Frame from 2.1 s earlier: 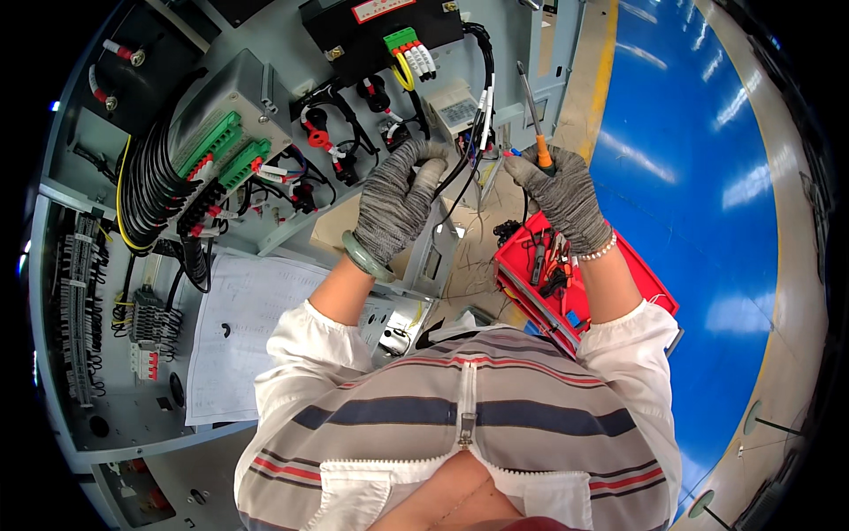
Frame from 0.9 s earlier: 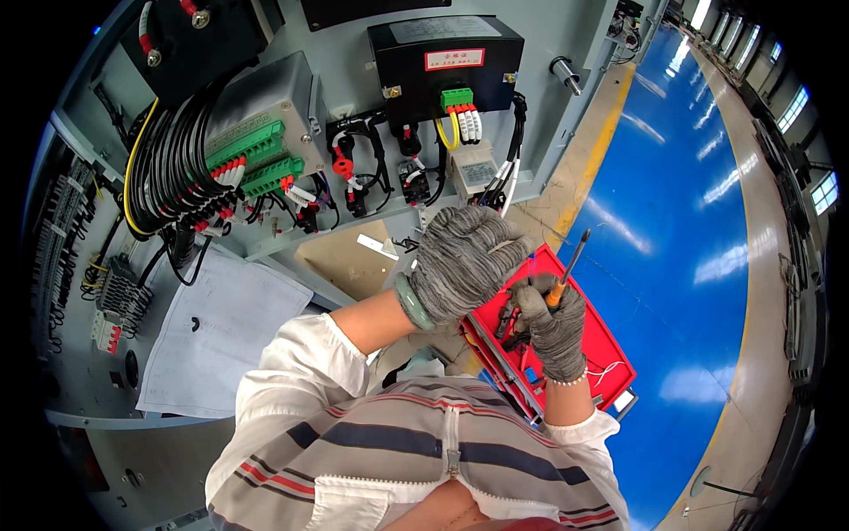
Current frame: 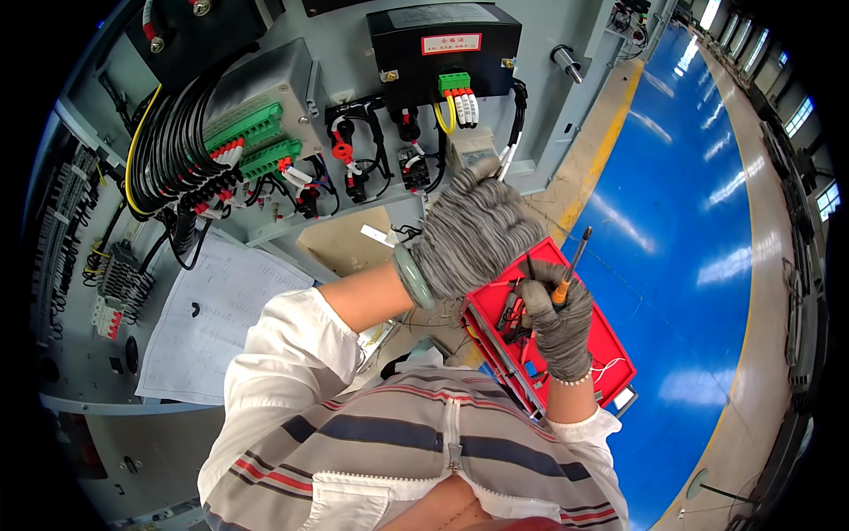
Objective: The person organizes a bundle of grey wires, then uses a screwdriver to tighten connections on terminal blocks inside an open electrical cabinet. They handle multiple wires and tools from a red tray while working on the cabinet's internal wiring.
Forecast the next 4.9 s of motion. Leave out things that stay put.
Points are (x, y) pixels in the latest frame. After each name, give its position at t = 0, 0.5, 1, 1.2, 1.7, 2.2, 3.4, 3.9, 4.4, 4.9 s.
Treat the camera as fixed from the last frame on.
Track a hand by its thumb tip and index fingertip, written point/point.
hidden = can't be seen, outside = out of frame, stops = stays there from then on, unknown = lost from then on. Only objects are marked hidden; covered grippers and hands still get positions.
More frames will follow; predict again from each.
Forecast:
orange and green screwdriver: (562, 288) (543, 268) (532, 238) (539, 225) (530, 214) (550, 263) (525, 275) (520, 275) stops
long black cable: (517, 256) (517, 256) (507, 249) (503, 246) (492, 239) (494, 240) (478, 246) stops
black wire bundle with white sleeves: (508, 155) (500, 163) (500, 165) (499, 159) (501, 142) (492, 135) (487, 137) stops
left hand: (512, 244)/(527, 231) (481, 231)/(490, 214) (509, 298)/(526, 290) (507, 269)/(526, 261) (484, 213)/(499, 198) (484, 180)/(496, 167) (472, 210)/(487, 192) (471, 201)/(481, 185) stops
right hand: (526, 286)/(529, 280) (531, 293)/(533, 276) (533, 263)/(537, 237) (541, 249)/(543, 219) (546, 251)/(544, 212) (550, 300)/(557, 263) (531, 312)/(539, 286) (534, 310)/(535, 285) (536, 310)/(533, 285) (528, 312)/(524, 288)

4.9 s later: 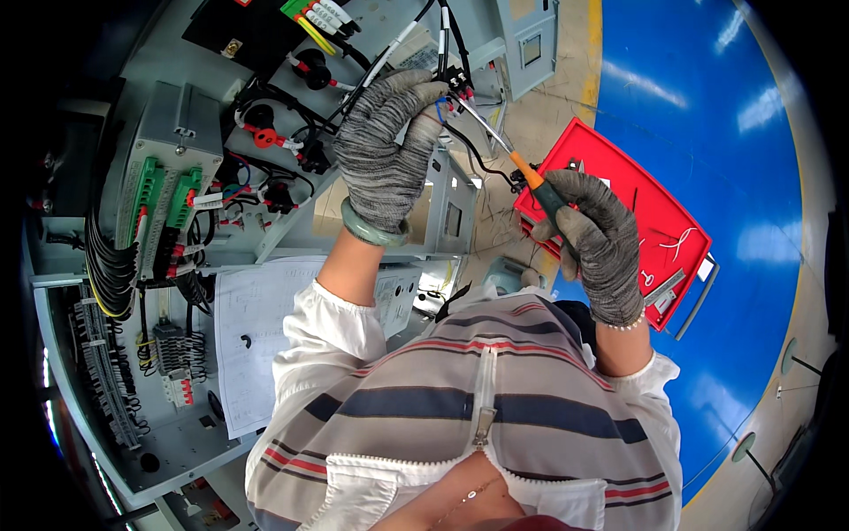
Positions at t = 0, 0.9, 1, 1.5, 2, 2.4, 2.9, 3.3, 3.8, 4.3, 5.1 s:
orange and green screwdriver: (532, 178) (533, 173) (533, 174) (529, 177) (547, 157) (550, 151) (553, 149) (552, 147) (551, 153) (554, 150) (545, 152)
long black cable: (478, 158) (479, 160) (479, 160) (479, 162) (485, 164) (500, 149) (484, 150) (490, 146) stops
black wire bundle with white sleeves: (424, 37) (426, 36) (426, 36) (426, 31) (420, 23) (413, 24) (397, 18) (388, 21) (377, 26) stops
left hand: (439, 108)/(441, 89) (441, 108)/(443, 88) (441, 107)/(443, 88) (441, 108)/(445, 87) (447, 112)/(446, 86) (458, 86)/(458, 64) (428, 81)/(431, 61) (430, 85)/(435, 61) (427, 87)/(437, 64) (429, 90)/(442, 66) (429, 91)/(445, 67)
right hand: (563, 215)/(550, 187) (566, 209)/(552, 183) (566, 209)/(552, 183) (563, 207)/(543, 184) (590, 188)/(605, 148) (603, 184)/(625, 149) (586, 197)/(617, 169) (589, 205)/(596, 183) (594, 204)/(604, 176) (591, 203)/(607, 174) (581, 206)/(613, 164)

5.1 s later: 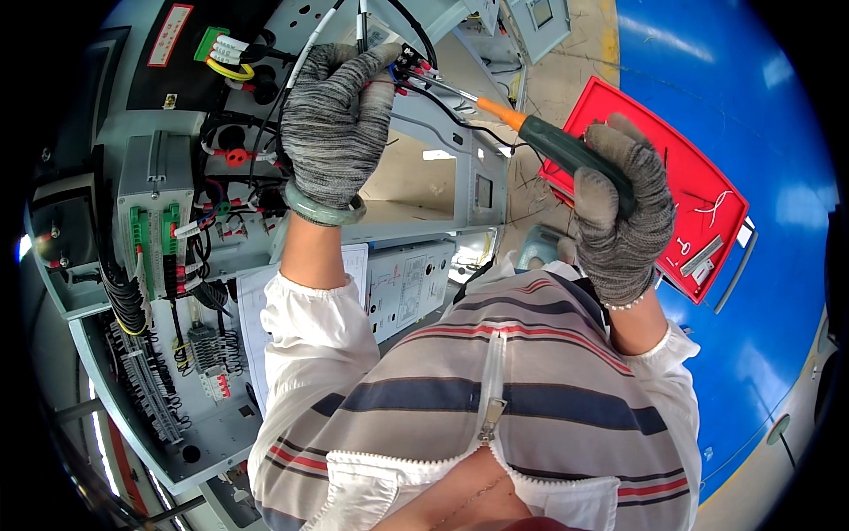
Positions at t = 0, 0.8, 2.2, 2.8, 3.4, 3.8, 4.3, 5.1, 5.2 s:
orange and green screwdriver: (519, 122) (509, 125) (520, 118) (516, 120) (511, 107) (520, 92) (513, 87) (508, 98) (507, 99)
long black cable: (467, 126) (463, 120) (462, 114) (455, 114) (458, 114) (469, 107) (467, 104) (468, 116) (470, 113)
black wire bundle with white sleeves: (338, 21) (336, 29) (346, 21) (344, 25) (338, 31) (302, 41) (311, 29) stops
left hand: (388, 76)/(396, 49) (389, 74)/(393, 46) (388, 79)/(384, 51) (388, 74)/(370, 47) (376, 80)/(379, 56) (398, 55)/(401, 35) (387, 49)/(391, 35) (400, 50)/(402, 35) (396, 53)/(401, 34)
right hand: (571, 181)/(604, 126) (551, 188)/(564, 151) (564, 166)/(563, 131) (568, 159)/(559, 131) (550, 165)/(585, 112) (573, 143)/(608, 97) (584, 147)/(580, 106) (575, 152)/(579, 115) (573, 150)/(577, 119)

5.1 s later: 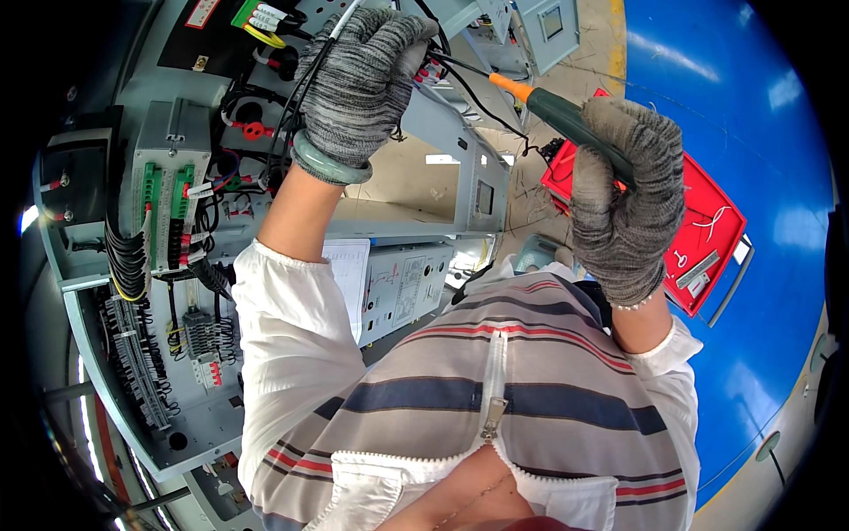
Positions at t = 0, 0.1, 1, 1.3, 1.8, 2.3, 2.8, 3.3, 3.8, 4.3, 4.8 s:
black terminal block with red and blue leads: (430, 60) (427, 61) (432, 57) (434, 57) (435, 57) (433, 53) (430, 55) (434, 52) (432, 53) (428, 47) (410, 46)
black wire bundle with white sleeves: (342, 21) (342, 22) (352, 10) (351, 9) (343, 6) (344, 2) (336, 10) (342, 6) (337, 9) (347, 20) (367, 12)
left hand: (426, 45)/(430, 30) (423, 47)/(428, 30) (410, 54)/(415, 36) (410, 56)/(417, 39) (405, 52)/(413, 35) (397, 51)/(404, 33) (397, 47)/(403, 28) (402, 44)/(407, 31) (407, 49)/(412, 33) (407, 69)/(410, 36) (406, 62)/(416, 34)
right hand: (587, 148)/(593, 113) (585, 146)/(591, 116) (573, 163)/(577, 128) (571, 162)/(578, 128) (576, 163)/(580, 128) (575, 167)/(581, 126) (591, 156)/(593, 120) (591, 161)/(590, 122) (589, 162)/(589, 124) (571, 160)/(606, 103) (571, 161)/(626, 101)

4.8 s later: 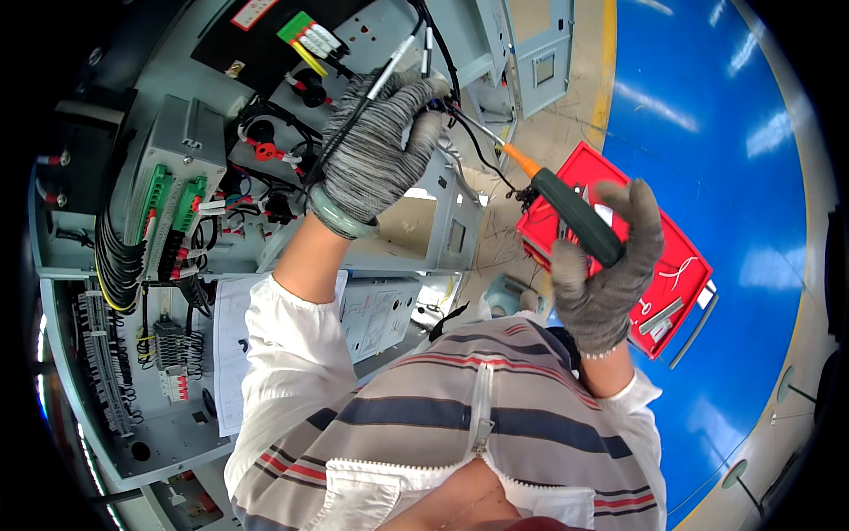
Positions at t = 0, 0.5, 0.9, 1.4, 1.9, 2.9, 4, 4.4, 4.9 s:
orange and green screwdriver: (533, 170) (527, 178) (531, 168) (524, 169) (530, 167) (608, 290) hidden hidden hidden
black wire bundle with white sleeves: (405, 56) (410, 59) (414, 60) (415, 66) (415, 66) (415, 66) (415, 66) (425, 64) (423, 55)
left hand: (428, 113)/(443, 87) (433, 118)/(444, 89) (438, 123)/(443, 85) (401, 89)/(438, 84) (431, 82)/(448, 88) (423, 222)/(389, 186) (427, 191)/(401, 155) (437, 178)/(429, 152) (444, 123)/(444, 126)
right hand: (569, 234)/(626, 187) (563, 240)/(590, 206) (558, 235)/(582, 205) (553, 237)/(551, 185) (575, 208)/(563, 165) (604, 291)/(600, 291) (495, 143)/(500, 110) (442, 77)/(459, 71) (438, 71)/(453, 72)

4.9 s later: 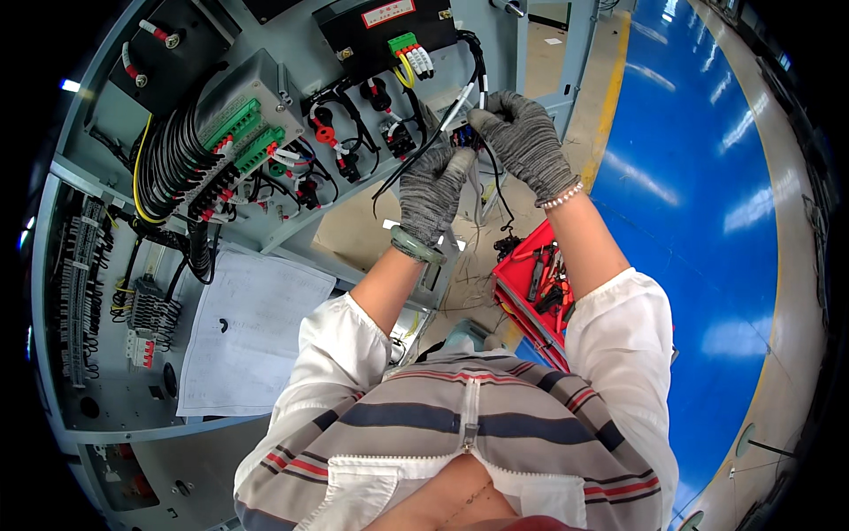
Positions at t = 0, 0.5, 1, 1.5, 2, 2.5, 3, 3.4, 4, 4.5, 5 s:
long black cable: (499, 189) (476, 236) (481, 220) (473, 193) (513, 183) (499, 114) (486, 112) (477, 110) (486, 114) (546, 168) (544, 167)
left hand: (469, 156)/(465, 159) (468, 176)/(470, 169) (476, 189)/(477, 178) (478, 185)/(486, 181) (468, 182)/(474, 176) (472, 180)/(473, 168) (457, 190)/(460, 171) (413, 226)/(419, 207) (468, 184)/(473, 185) (538, 128)/(543, 119) (502, 85)/(507, 66)
right hand: (475, 113)/(485, 117) (497, 201)/(486, 207) (505, 198)/(508, 176) (482, 204)/(477, 202) (533, 190)/(522, 188) (511, 108)/(508, 99) (497, 104)/(498, 100) (492, 104)/(492, 97) (502, 108)/(503, 102) (490, 108)/(497, 98) (488, 96)/(484, 80)

